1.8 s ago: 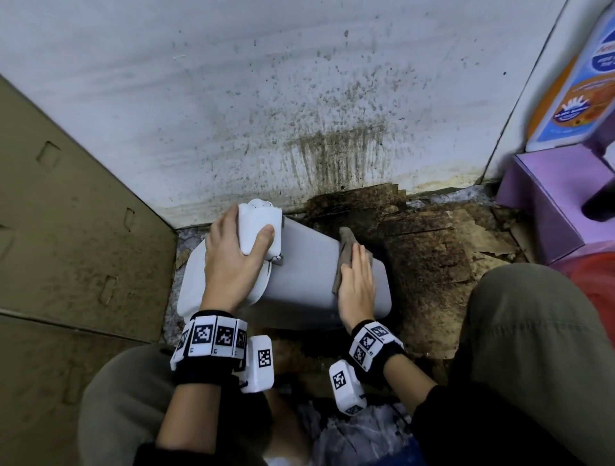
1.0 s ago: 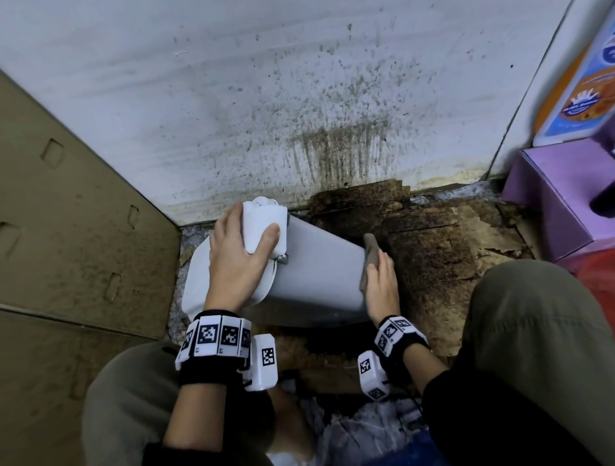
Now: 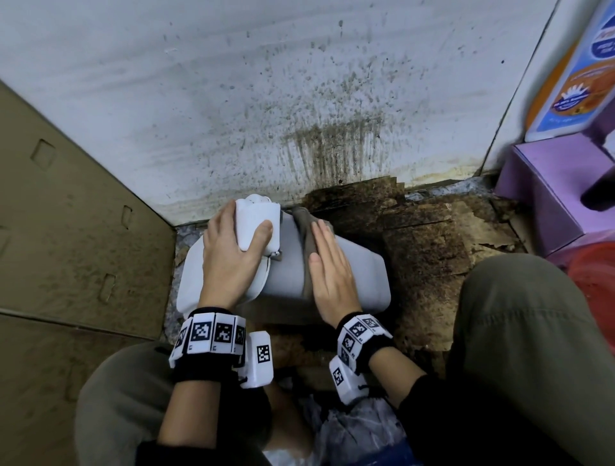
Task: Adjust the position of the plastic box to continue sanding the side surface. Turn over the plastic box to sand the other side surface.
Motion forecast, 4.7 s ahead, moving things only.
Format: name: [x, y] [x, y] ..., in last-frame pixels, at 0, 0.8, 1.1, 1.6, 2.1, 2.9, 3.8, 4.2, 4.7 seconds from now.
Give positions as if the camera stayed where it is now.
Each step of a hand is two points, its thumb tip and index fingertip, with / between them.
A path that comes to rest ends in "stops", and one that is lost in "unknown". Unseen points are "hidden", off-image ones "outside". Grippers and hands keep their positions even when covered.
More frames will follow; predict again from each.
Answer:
white lidded plastic box: [283, 266] [283, 265] [282, 267] [284, 266] [282, 267] [283, 265] [284, 270] [291, 264] [315, 266]
gray-brown sandpaper piece: [306, 236] [317, 241] [290, 238] [368, 257] [301, 237] [365, 256] [314, 222] [311, 192] [395, 201]
left hand: [262, 224]/[234, 199] [258, 225]/[230, 199] [261, 225]/[232, 199] [263, 225]/[235, 199] [263, 226]/[234, 200] [263, 224]/[233, 198] [277, 222]/[246, 199] [287, 209]/[273, 195] [277, 244]/[257, 231]
right hand: [317, 254]/[319, 225] [322, 251]/[328, 226] [299, 255]/[302, 223] [370, 267]/[381, 255] [304, 254]/[313, 225] [364, 267]/[378, 254] [319, 230]/[314, 218] [326, 202]/[320, 182] [405, 205]/[402, 184]

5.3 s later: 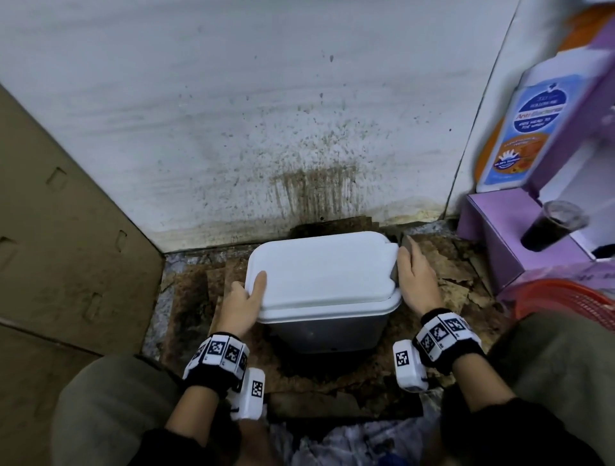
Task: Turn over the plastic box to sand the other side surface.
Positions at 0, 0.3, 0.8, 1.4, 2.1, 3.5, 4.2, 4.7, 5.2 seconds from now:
white lidded plastic box: [324, 288] [320, 288] [308, 290] [306, 291] [306, 292] [307, 289] [315, 279] [304, 283] [302, 285]
gray-brown sandpaper piece: [400, 250] [399, 252] [385, 276] [380, 265] [369, 251] [358, 263] [362, 288] [349, 282] [348, 280]
left hand: [262, 272]/[251, 298] [257, 268]/[250, 291] [252, 256]/[239, 263] [250, 268]/[230, 282] [273, 283]/[268, 288] [293, 278]/[279, 298] [289, 260]/[285, 262] [274, 263]/[276, 273] [272, 265]/[276, 276]
right hand: [402, 246]/[405, 234] [404, 248]/[408, 236] [394, 275]/[401, 263] [387, 254]/[379, 247] [376, 255]/[367, 246] [361, 262]/[357, 254] [363, 289]/[368, 271] [350, 284]/[352, 265] [349, 280]/[350, 264]

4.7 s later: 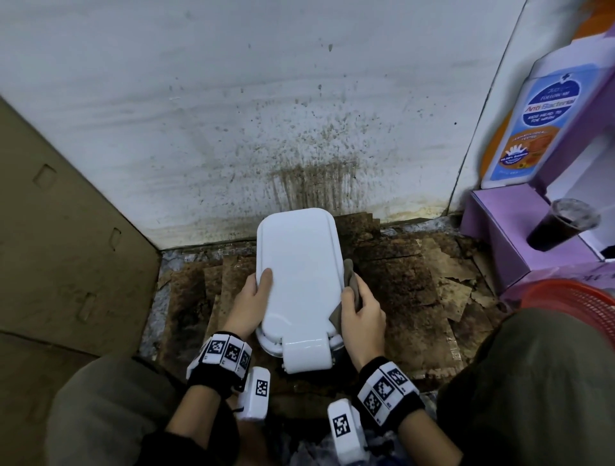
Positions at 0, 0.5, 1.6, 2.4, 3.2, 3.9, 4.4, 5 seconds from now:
white lidded plastic box: [301, 287] [299, 289] [265, 292] [254, 294] [247, 289] stops
gray-brown sandpaper piece: [348, 286] [346, 284] [329, 295] [260, 301] [303, 308] [276, 305] [317, 318] [259, 296]
left hand: [269, 266]/[272, 275] [267, 269]/[272, 279] [267, 290]/[248, 258] [232, 291]/[219, 265] stops
right hand: [348, 289]/[351, 268] [348, 285]/[349, 267] [345, 288]/[333, 281] [266, 312]/[266, 287] [304, 314]/[309, 299] [283, 321]/[285, 296] [316, 322]/[324, 312] [261, 315]/[264, 290]

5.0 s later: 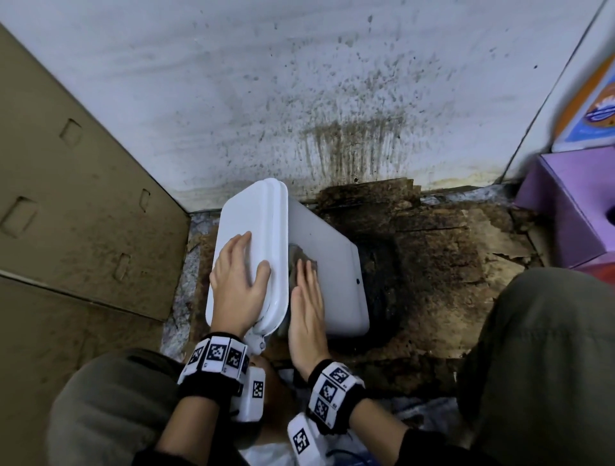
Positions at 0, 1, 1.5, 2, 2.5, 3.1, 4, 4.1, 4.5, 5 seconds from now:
gray-brown sandpaper piece: [296, 267] [339, 287] [300, 280] [343, 288] [306, 271] [337, 284] [292, 268] [298, 273] [351, 289] [323, 276]
right hand: [298, 288]/[300, 261] [338, 297]/[346, 287] [308, 302]/[311, 273] [343, 303]/[349, 290] [304, 289]/[312, 267] [337, 301]/[340, 287] [298, 295]/[300, 264] [306, 299]/[308, 269] [349, 299]/[357, 286] [318, 289]/[330, 273]

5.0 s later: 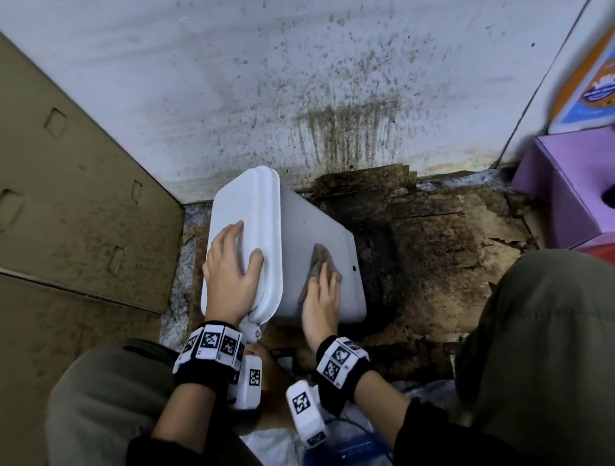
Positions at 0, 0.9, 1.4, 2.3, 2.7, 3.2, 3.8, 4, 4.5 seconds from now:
gray-brown sandpaper piece: [319, 263] [338, 271] [304, 257] [339, 236] [332, 231] [295, 214] [335, 236] [312, 225] [304, 223]
right hand: [314, 277]/[325, 261] [339, 282]/[344, 266] [305, 276]/[309, 252] [338, 244]/[343, 232] [331, 238]/[336, 225] [297, 232]/[301, 209] [332, 242]/[340, 230] [308, 236]/[315, 217] [305, 239]/[311, 218]

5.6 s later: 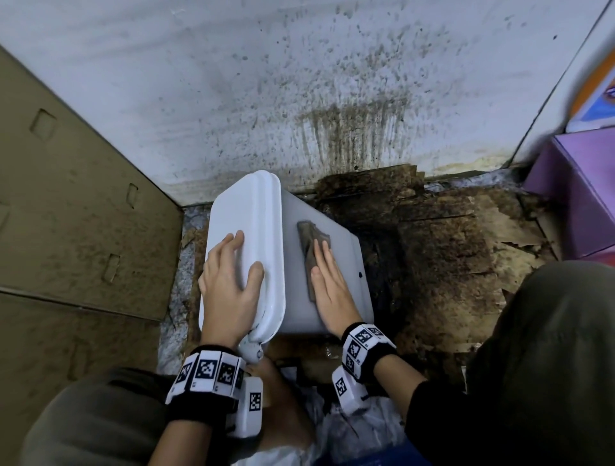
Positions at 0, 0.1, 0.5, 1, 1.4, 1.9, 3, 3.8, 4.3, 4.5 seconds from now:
gray-brown sandpaper piece: [309, 246] [330, 256] [327, 257] [314, 271] [350, 283] [295, 263] [292, 263] [355, 283] [293, 252] [291, 228]
right hand: [315, 268]/[317, 242] [332, 275]/[335, 252] [325, 274]/[330, 251] [324, 302]/[322, 272] [348, 308]/[346, 292] [295, 297]/[297, 263] [292, 297]/[295, 265] [354, 301]/[356, 293] [294, 283]/[295, 252] [290, 251]/[295, 226]

